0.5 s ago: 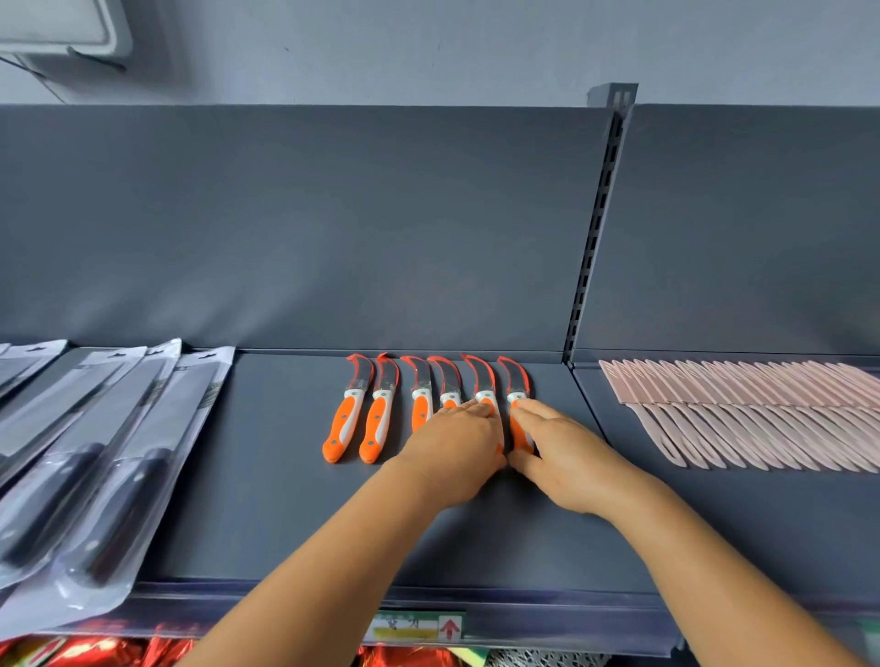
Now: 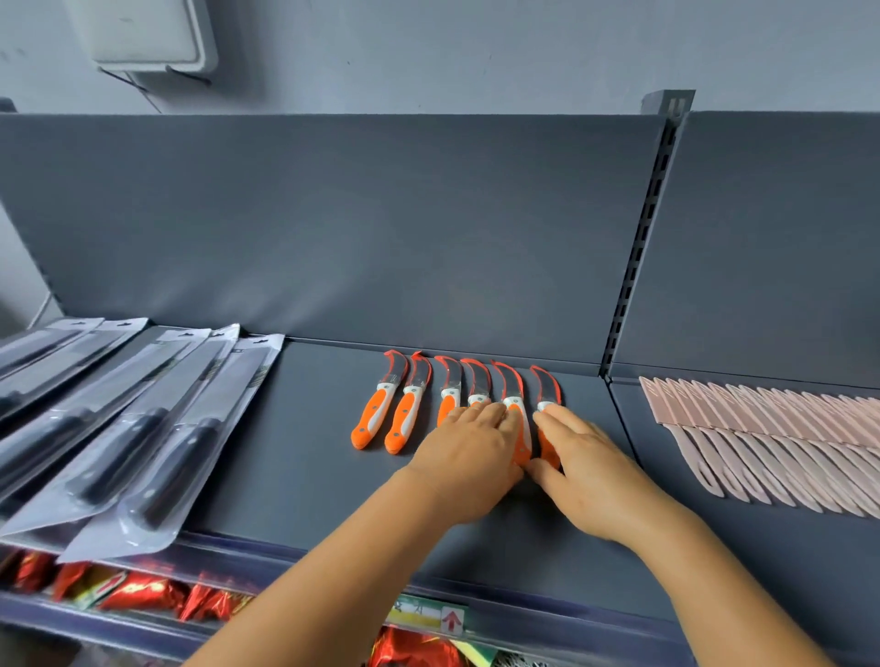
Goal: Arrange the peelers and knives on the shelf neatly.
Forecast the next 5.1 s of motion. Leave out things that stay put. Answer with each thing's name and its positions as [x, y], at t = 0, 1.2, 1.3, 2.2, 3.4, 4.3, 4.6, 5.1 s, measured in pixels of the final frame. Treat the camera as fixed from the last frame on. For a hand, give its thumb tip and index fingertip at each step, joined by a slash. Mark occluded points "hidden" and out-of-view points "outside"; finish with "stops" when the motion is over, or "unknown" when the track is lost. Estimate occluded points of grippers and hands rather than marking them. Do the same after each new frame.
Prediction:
packaged steel knife with dark handle: [30, 348] [30, 348] [30, 348] outside outside stops
packaged cleaver with dark handle: [58, 366] [58, 366] [58, 366] [17, 399] outside stops
packaged kitchen knife with dark handle: [83, 404] [83, 404] [83, 404] [83, 404] [83, 404] [48, 403] [45, 402] [27, 402]
packaged kitchen knife with dark handle: [144, 417] [144, 417] [144, 417] [144, 417] [144, 417] [59, 416] [28, 416] [13, 415]
left hand: [523, 452]/[521, 394] outside outside outside outside outside outside outside
right hand: [524, 448]/[528, 415] outside outside outside outside outside/[58, 432] outside/[25, 453] outside/[55, 435]

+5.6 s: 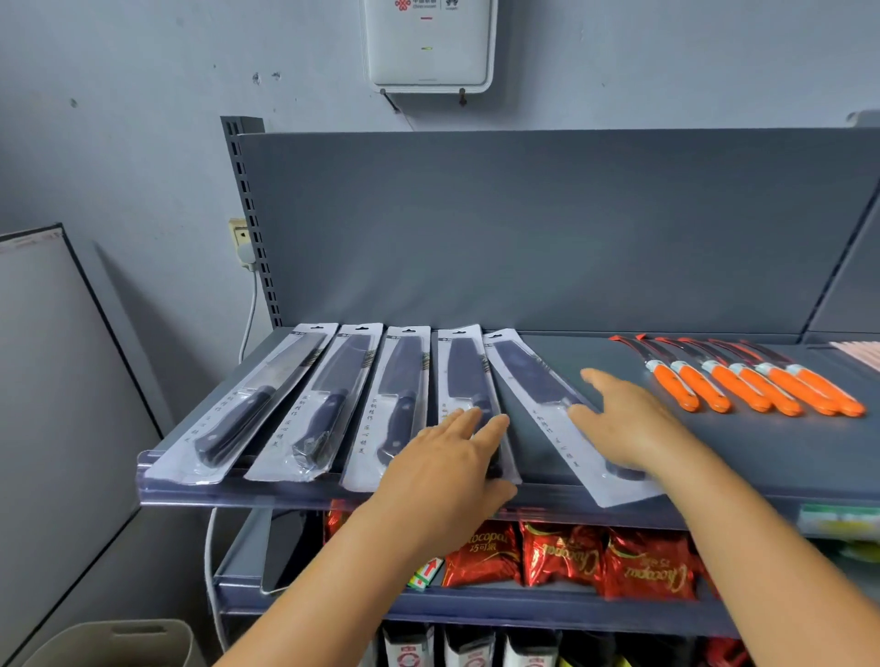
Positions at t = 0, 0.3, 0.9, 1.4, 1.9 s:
left hand: [515, 471]/[510, 398] [523, 474]/[511, 418] [525, 471]/[513, 419] [519, 471]/[504, 430] [523, 475]/[493, 420]
right hand: [574, 401]/[581, 376] [572, 429]/[578, 428] [557, 416]/[574, 433] [553, 416]/[576, 431] [560, 406]/[577, 428]

